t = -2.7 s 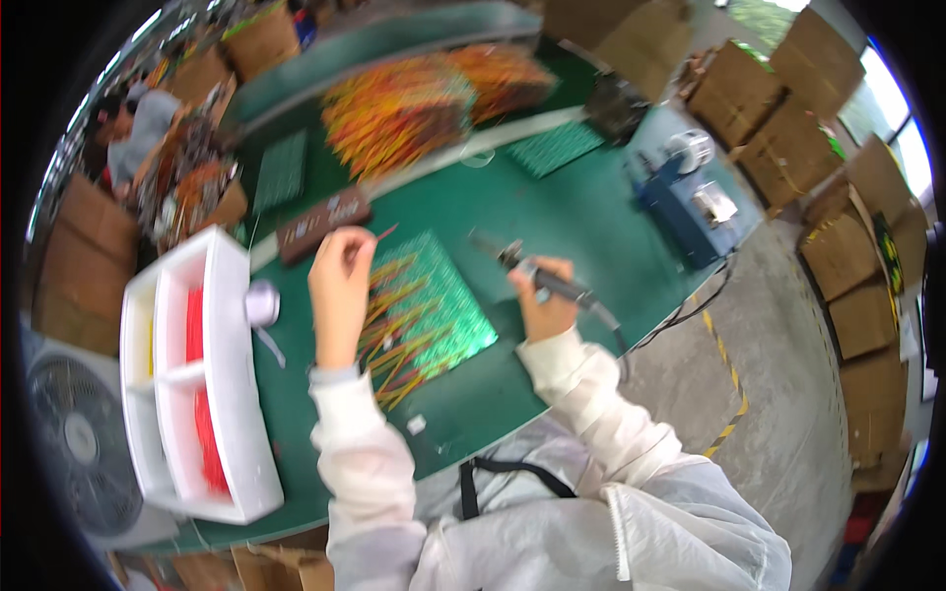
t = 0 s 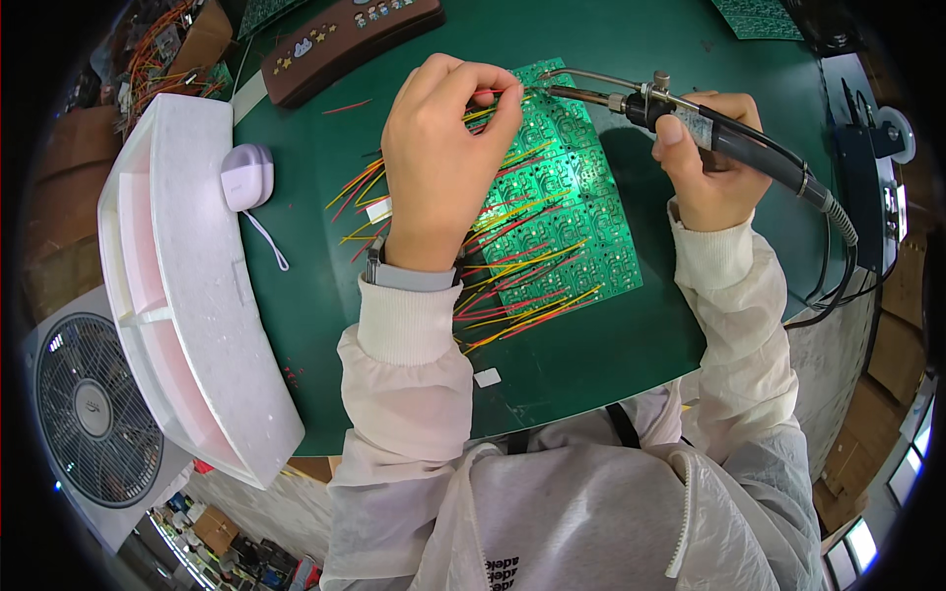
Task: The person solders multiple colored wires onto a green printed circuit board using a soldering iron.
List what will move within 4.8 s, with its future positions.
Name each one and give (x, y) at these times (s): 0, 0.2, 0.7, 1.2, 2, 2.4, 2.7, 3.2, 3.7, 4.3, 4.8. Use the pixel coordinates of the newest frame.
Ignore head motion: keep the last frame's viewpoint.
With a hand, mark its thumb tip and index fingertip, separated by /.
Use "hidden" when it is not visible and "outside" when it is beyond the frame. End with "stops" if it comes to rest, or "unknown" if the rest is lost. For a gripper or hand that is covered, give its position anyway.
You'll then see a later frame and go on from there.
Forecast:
soldering iron with solder feed tube: (692, 123) (694, 122) (691, 124) (730, 117) (705, 98) (709, 101) (705, 91) (711, 72) (698, 66) (675, 73) (717, 132)
short red wire: (488, 92) (487, 91) (489, 93) (493, 95) (417, 121) stops
short red wire: hidden hidden hidden hidden hidden hidden hidden hidden hidden (431, 50) (501, 123)
left hand: (508, 99)/(502, 91) (510, 101)/(503, 94) (507, 95)/(501, 85) (512, 98)/(507, 98) (158, 203)/(157, 195) (181, 192)/(180, 189) (170, 183)/(174, 184) (178, 157)/(180, 153) (169, 161)/(172, 161) (415, 67)/(408, 57) (514, 128)/(510, 123)
right hand: (651, 124)/(683, 107) (654, 122)/(685, 105) (652, 127)/(681, 106) (700, 110)/(727, 100) (670, 92)/(693, 69) (669, 93)/(692, 71) (670, 84)/(688, 66) (680, 72)/(690, 56) (674, 67)/(682, 46) (656, 79)/(677, 59) (685, 139)/(710, 113)

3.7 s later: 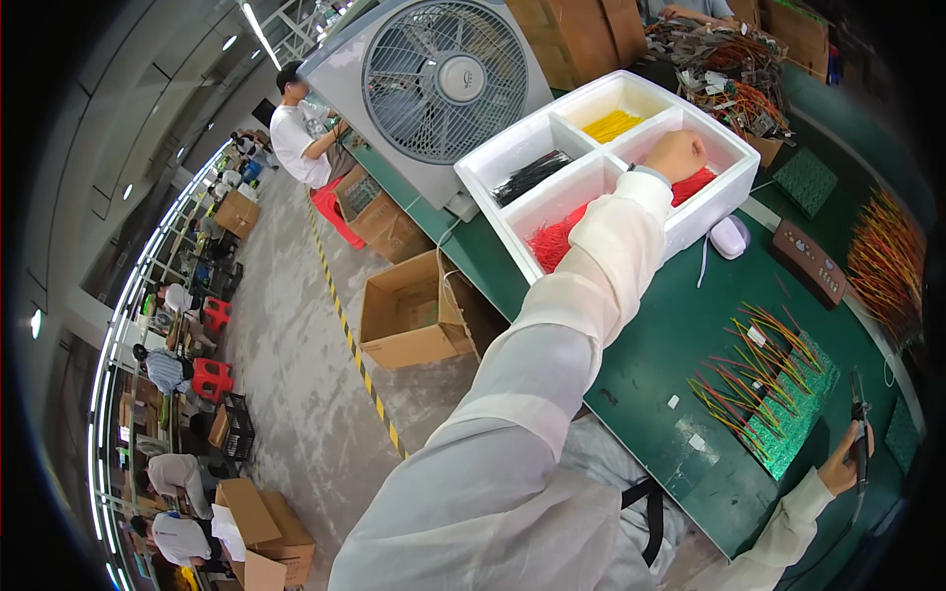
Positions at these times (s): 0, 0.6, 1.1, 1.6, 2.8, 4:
soldering iron with solder feed tube: (860, 436) (855, 422) (847, 453) (839, 464) stops
short red wire: hidden (831, 323) (807, 369) (804, 379) stops
left hand: (700, 156)/(697, 157) (824, 321)/(825, 316) (807, 376)/(810, 373) (805, 384)/(807, 380) stops
right hand: (854, 426)/(864, 422) (849, 417)/(860, 418) (838, 444)/(851, 447) (837, 455)/(843, 464) stops

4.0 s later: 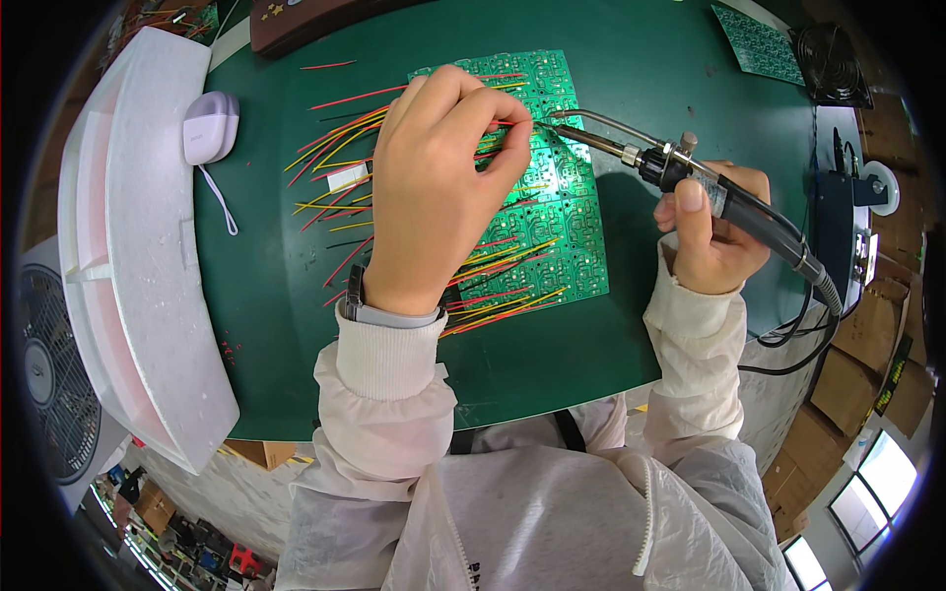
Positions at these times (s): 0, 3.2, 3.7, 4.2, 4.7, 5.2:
soldering iron with solder feed tube: (701, 185) (704, 195) (730, 162) (718, 152) (726, 149) (727, 143)
left hand: (507, 129)/(504, 125) (504, 127)/(505, 120) (510, 123)/(507, 114) (419, 90)/(416, 55) (162, 120)/(156, 122) (139, 116)/(139, 112)
right hand: (681, 179)/(701, 176) (678, 191)/(712, 184) (704, 154)/(738, 150) (685, 130)/(720, 127) (691, 125)/(717, 120) (695, 124)/(719, 120)

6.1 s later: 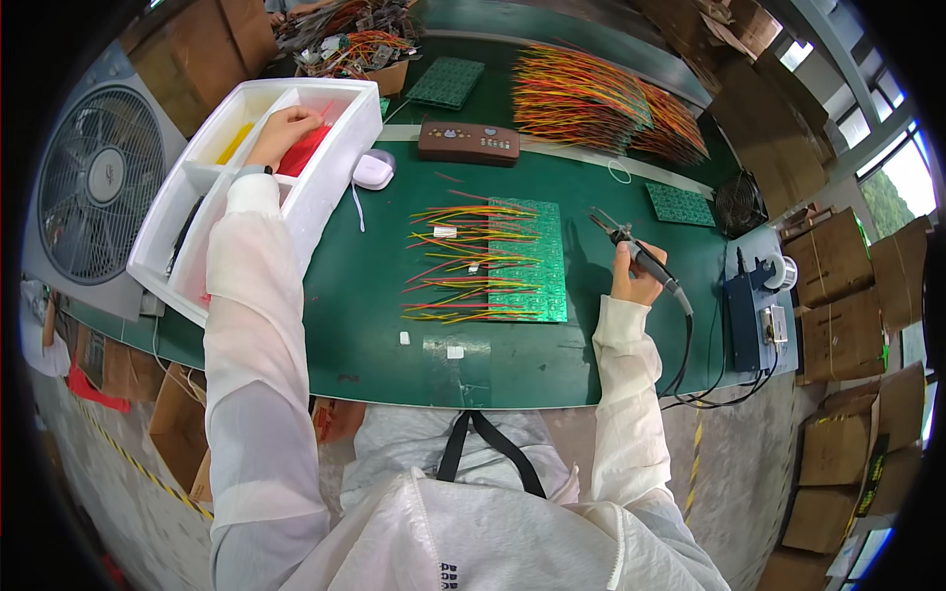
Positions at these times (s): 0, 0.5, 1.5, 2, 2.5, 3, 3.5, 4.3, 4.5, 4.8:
soldering iron with solder feed tube: (639, 254) (642, 250) (633, 285) (623, 289) (619, 290) (619, 288) (616, 289) (623, 287) (635, 279) (629, 278)
short red wire: (324, 112) (377, 147) (518, 252) (517, 256) (517, 256) (516, 255) (516, 255) (517, 257) (518, 251) (504, 249)
left hand: (319, 119)/(320, 119) (400, 61)/(396, 60) (529, 258)/(528, 254) (530, 260)/(529, 256) (528, 256)/(529, 251) (529, 256)/(530, 252) (529, 256)/(531, 252) (530, 260)/(530, 257) (530, 256)/(528, 251) (528, 245)/(528, 230)
right hand: (621, 244)/(634, 243) (622, 241)/(637, 238) (622, 275)/(636, 280) (609, 284)/(627, 286) (602, 286)/(624, 286) (602, 284)/(620, 281) (598, 287)/(620, 281) (604, 285)/(628, 282) (617, 278)/(640, 277) (614, 273)/(634, 273)

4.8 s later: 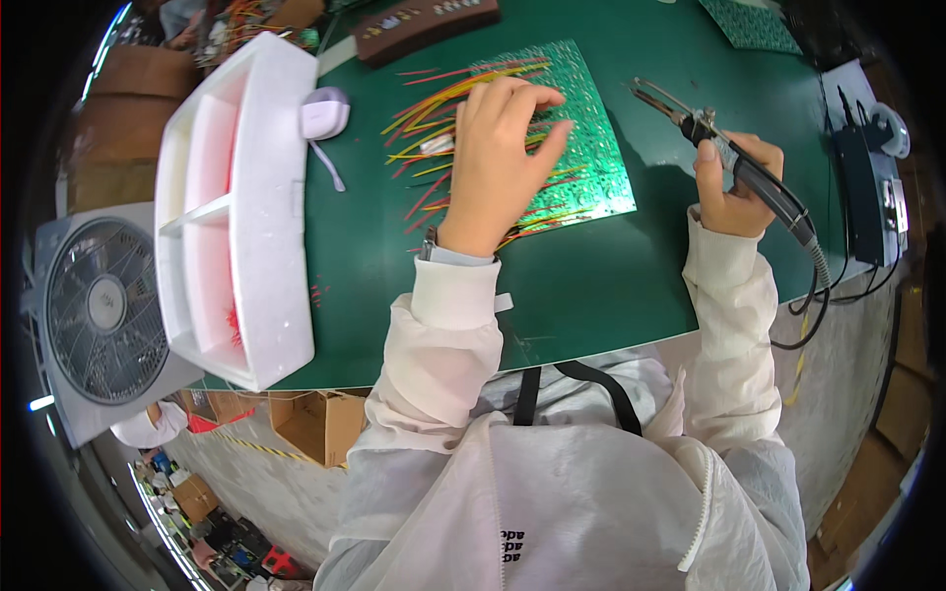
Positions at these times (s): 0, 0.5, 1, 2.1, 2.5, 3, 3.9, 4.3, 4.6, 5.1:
soldering iron with solder feed tube: (724, 151) (723, 155) (728, 153) (727, 156) (736, 198) (731, 201) (719, 200) (716, 200) (714, 204) (709, 210)
short red wire: (539, 131) (515, 129) stops
left hand: (563, 125)/(555, 105) (246, 111)/(244, 111) (257, 111)/(256, 112) (584, 181)/(589, 175) (571, 165)/(570, 157) (576, 167)/(578, 159) stops
right hand: (701, 146)/(730, 142) (701, 142)/(725, 136) (701, 142)/(725, 136) (702, 146)/(726, 142) (721, 186)/(738, 188) (708, 195)/(734, 195) (701, 195)/(724, 196) (696, 195)/(722, 195) (695, 200)/(720, 195) (685, 205)/(714, 194)

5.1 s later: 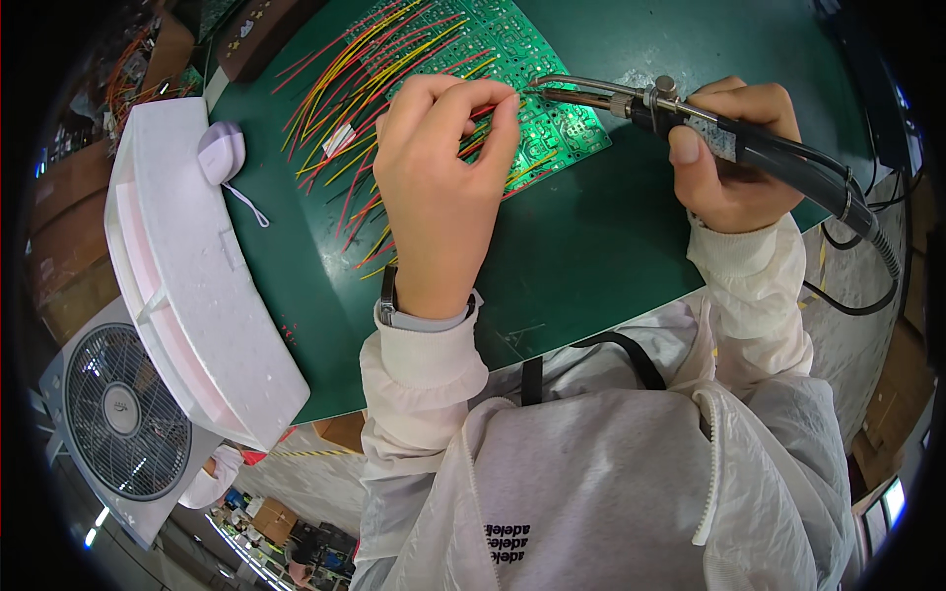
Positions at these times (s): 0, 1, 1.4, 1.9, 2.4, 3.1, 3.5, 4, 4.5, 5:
soldering iron with solder feed tube: (702, 130) (735, 98) (735, 84) (726, 78) (723, 82) (721, 92) (720, 94) (720, 110) (721, 132) (724, 152)
short red wire: (483, 109) (480, 100) (393, 163) (393, 163) (393, 163) (393, 163) (393, 163) (393, 163) (393, 163) hidden
short red wire: hidden hidden hidden hidden (85, 193) (328, 245) (331, 253) (325, 255) (392, 201) (498, 132)
left hand: (510, 112)/(504, 104) (500, 96)/(491, 86) (170, 118)/(153, 110) (181, 177)/(180, 176) (106, 191)/(113, 186) (331, 249)/(326, 249) (320, 263)/(309, 258) (322, 261)/(312, 263) (510, 138)/(503, 131) (506, 136)/(500, 124)
right hand: (666, 129)/(705, 105) (700, 101)/(741, 84) (708, 84)/(741, 69) (698, 78)/(730, 61) (698, 82)/(729, 65) (687, 88)/(725, 71) (686, 92)/(726, 74) (687, 112)/(731, 90) (688, 129)/(732, 107) (689, 151)/(730, 123)

